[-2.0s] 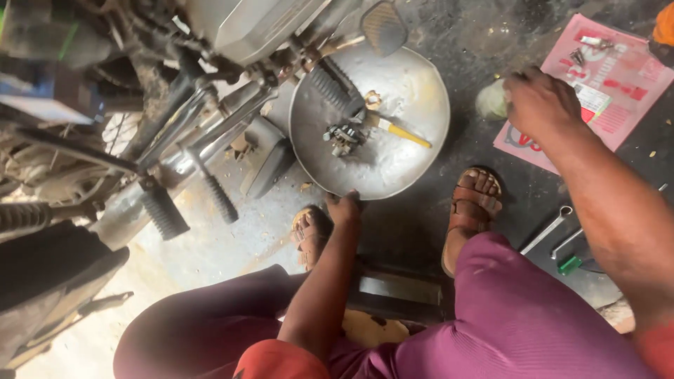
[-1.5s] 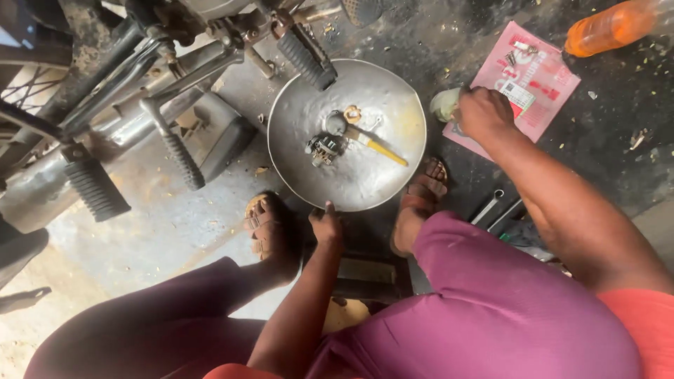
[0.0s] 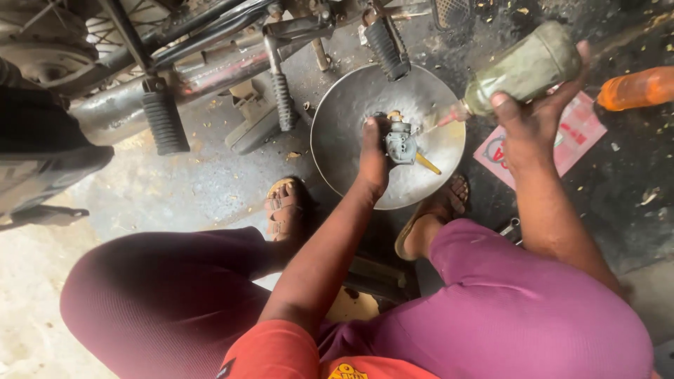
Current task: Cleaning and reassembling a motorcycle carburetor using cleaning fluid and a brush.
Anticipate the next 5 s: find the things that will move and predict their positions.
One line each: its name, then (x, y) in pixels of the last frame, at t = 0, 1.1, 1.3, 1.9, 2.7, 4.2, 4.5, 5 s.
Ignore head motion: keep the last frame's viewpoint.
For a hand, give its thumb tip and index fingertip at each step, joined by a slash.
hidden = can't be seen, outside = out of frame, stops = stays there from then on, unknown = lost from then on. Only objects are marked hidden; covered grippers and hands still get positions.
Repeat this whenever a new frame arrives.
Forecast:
greenish squeeze bottle with red nozzle: (521, 69) (462, 115) (452, 120) (462, 107) (467, 117) (535, 117) (542, 126) (484, 124)
metal carburetor body: (399, 143) (374, 136) (377, 135) (403, 125) (463, 104) (463, 104) (463, 104) (408, 121)
left hand: (369, 120)/(389, 120) (381, 132)/(375, 132) (387, 142)/(380, 126) (473, 97)/(461, 80) (500, 94)/(512, 64) (518, 103)/(508, 55) (438, 143)/(417, 121) (390, 150)/(374, 134)
right hand: (500, 104)/(569, 56) (482, 95)/(458, 108) (479, 99)/(453, 113) (464, 126)/(516, 69) (482, 135)/(514, 76) (581, 144)/(596, 89) (579, 128)/(541, 107) (502, 122)/(514, 104)

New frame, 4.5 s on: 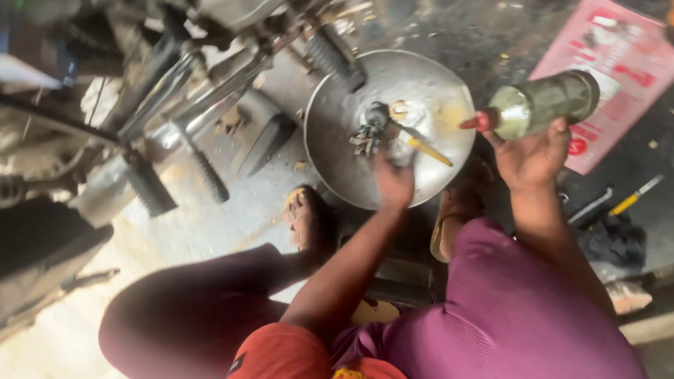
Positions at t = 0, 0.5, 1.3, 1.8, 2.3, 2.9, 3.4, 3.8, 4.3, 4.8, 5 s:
greenish squeeze bottle with red nozzle: (539, 105) (464, 114) (447, 107) (440, 108) (453, 103) (456, 99) (442, 102) (445, 104) (445, 101) (451, 103) (444, 103)
metal carburetor body: (366, 140) (356, 149) (350, 142) (347, 142) (358, 146) (342, 146) (344, 137) (340, 132) (341, 127) (334, 137) (335, 136)
left hand: (414, 151)/(385, 132) (376, 160)/(357, 145) (354, 123)/(380, 113) (359, 121)/(380, 112) (371, 125)/(392, 117) (360, 120)/(386, 107) (362, 114)/(378, 109) (353, 115)/(379, 106) (346, 115)/(378, 106) (339, 116)/(375, 102) (348, 111)/(373, 107)
right hand: (562, 119)/(516, 95) (469, 124)/(492, 91) (441, 133)/(506, 74) (437, 133)/(507, 74) (449, 131)/(523, 63) (453, 129)/(531, 58) (442, 133)/(513, 60) (442, 129)/(519, 61) (446, 132)/(521, 56) (443, 133)/(528, 57) (441, 133)/(526, 57)

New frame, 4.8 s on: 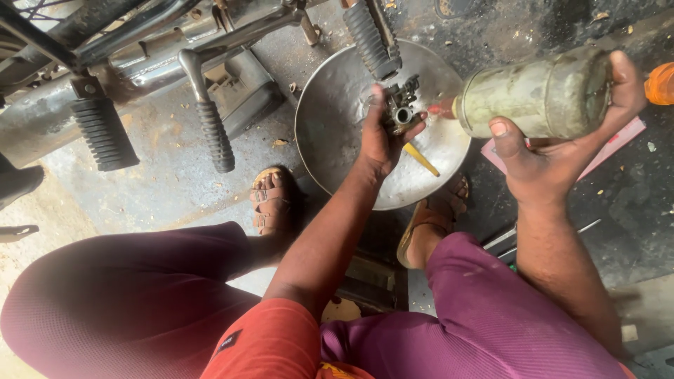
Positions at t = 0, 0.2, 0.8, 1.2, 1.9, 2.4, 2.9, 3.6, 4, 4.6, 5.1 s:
greenish squeeze bottle with red nozzle: (532, 99) (529, 97) (537, 83) (537, 83) (549, 83) (555, 84) (533, 81) (519, 66) stops
metal carburetor body: (400, 107) (401, 108) (390, 113) (392, 104) (391, 107) (388, 123) (366, 124) (360, 119) (357, 116) (362, 115) (377, 120)
yellow-handled cleaning brush: (418, 157) (418, 157) (418, 157) (418, 157) (418, 157) (418, 157) (418, 157) (423, 133) (402, 136) (401, 149) (438, 152)
left hand: (366, 91)/(402, 87) (378, 89)/(398, 91) (360, 88)/(405, 90) (364, 85)/(403, 94) (368, 92)/(401, 96) (385, 112)/(400, 102) (369, 112)/(366, 103) (347, 98)/(359, 96) (343, 103)/(359, 102) (342, 102)/(369, 102) (354, 100)/(391, 104)
right hand: (499, 131)/(609, 71) (499, 131)/(612, 70) (507, 117)/(603, 59) (505, 116)/(602, 63) (508, 112)/(596, 62) (553, 80)/(541, 74) (517, 70)/(527, 89) (434, 146)/(428, 130) (408, 141)/(409, 127) (396, 156)/(393, 145) (416, 142)/(416, 130)

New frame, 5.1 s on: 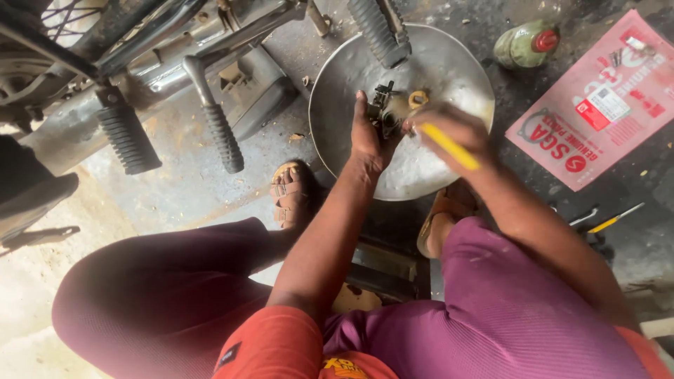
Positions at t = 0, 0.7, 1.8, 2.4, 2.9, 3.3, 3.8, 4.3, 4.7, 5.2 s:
metal carburetor body: (382, 111) (387, 110) (389, 114) (391, 116) (398, 102) (399, 101) (403, 100) (392, 114) (389, 121) (374, 116)
yellow-handled cleaning brush: (440, 140) (413, 133) (414, 157) (436, 143) (439, 124) (431, 144) (422, 142) (438, 135) (445, 129) (432, 140)
left hand: (357, 93)/(396, 94) (363, 103)/(376, 88) (374, 94)/(408, 101) (375, 89)/(408, 97) (379, 82)/(404, 85) (383, 82)/(404, 89) (383, 84)/(400, 89) (376, 84)/(406, 98) (378, 92)/(406, 105) (352, 82)/(381, 97)
right hand: (418, 132)/(417, 119) (405, 129)/(395, 114) (408, 145)/(396, 136) (408, 139)/(405, 121) (423, 132)/(415, 117) (416, 131)/(405, 115) (419, 132)/(407, 113) (426, 128)/(414, 117) (428, 127)/(419, 116) (437, 122)/(426, 110)

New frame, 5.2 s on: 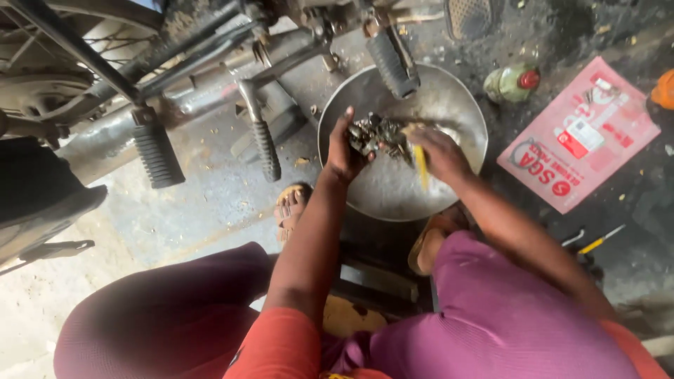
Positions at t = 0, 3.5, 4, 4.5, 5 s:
metal carburetor body: (368, 136) (367, 170) (363, 157) (347, 122) (358, 121)
yellow-handled cleaning brush: (419, 160) hidden (393, 153) (393, 153) (435, 149)
left hand: (349, 104)/(375, 119) (357, 154)/(375, 153) (356, 129)/(381, 136) (334, 106)/(347, 106) (343, 108)/(359, 106)

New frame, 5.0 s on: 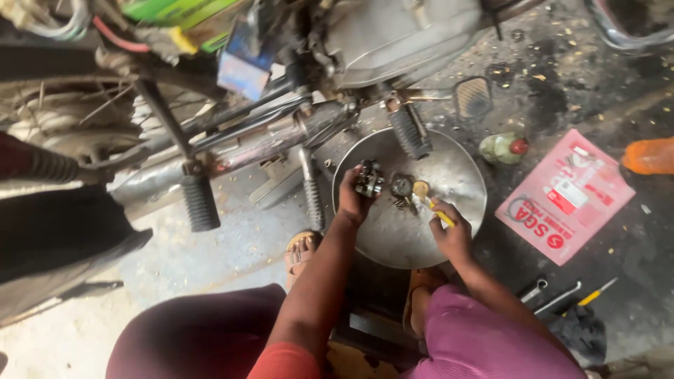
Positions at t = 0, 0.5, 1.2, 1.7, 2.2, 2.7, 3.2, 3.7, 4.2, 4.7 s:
metal carburetor body: (368, 180) (381, 188) (400, 186) (397, 190) (396, 199) (396, 200) (394, 195) (389, 198) stops
yellow-handled cleaning brush: (438, 211) (422, 213) (416, 210) (414, 211) (420, 222) (412, 237) (436, 221) (414, 200) (416, 198) (407, 213)
left hand: (354, 168)/(368, 166) (367, 173)/(380, 170) (383, 168)/(403, 170) (381, 168)/(397, 173) (383, 166)/(400, 187) (380, 166)/(402, 188) (377, 168)/(400, 183) (382, 181)/(388, 189) (379, 182)/(390, 190) (379, 183)/(387, 200)
right hand: (430, 217)/(431, 206) (413, 211)/(416, 207) (415, 198)/(410, 184) (408, 207)/(399, 191) (409, 214)/(401, 202) (409, 217)/(399, 201) (417, 213)/(411, 199) (405, 199)/(405, 185) (410, 196)/(408, 186) (405, 206)/(398, 197)

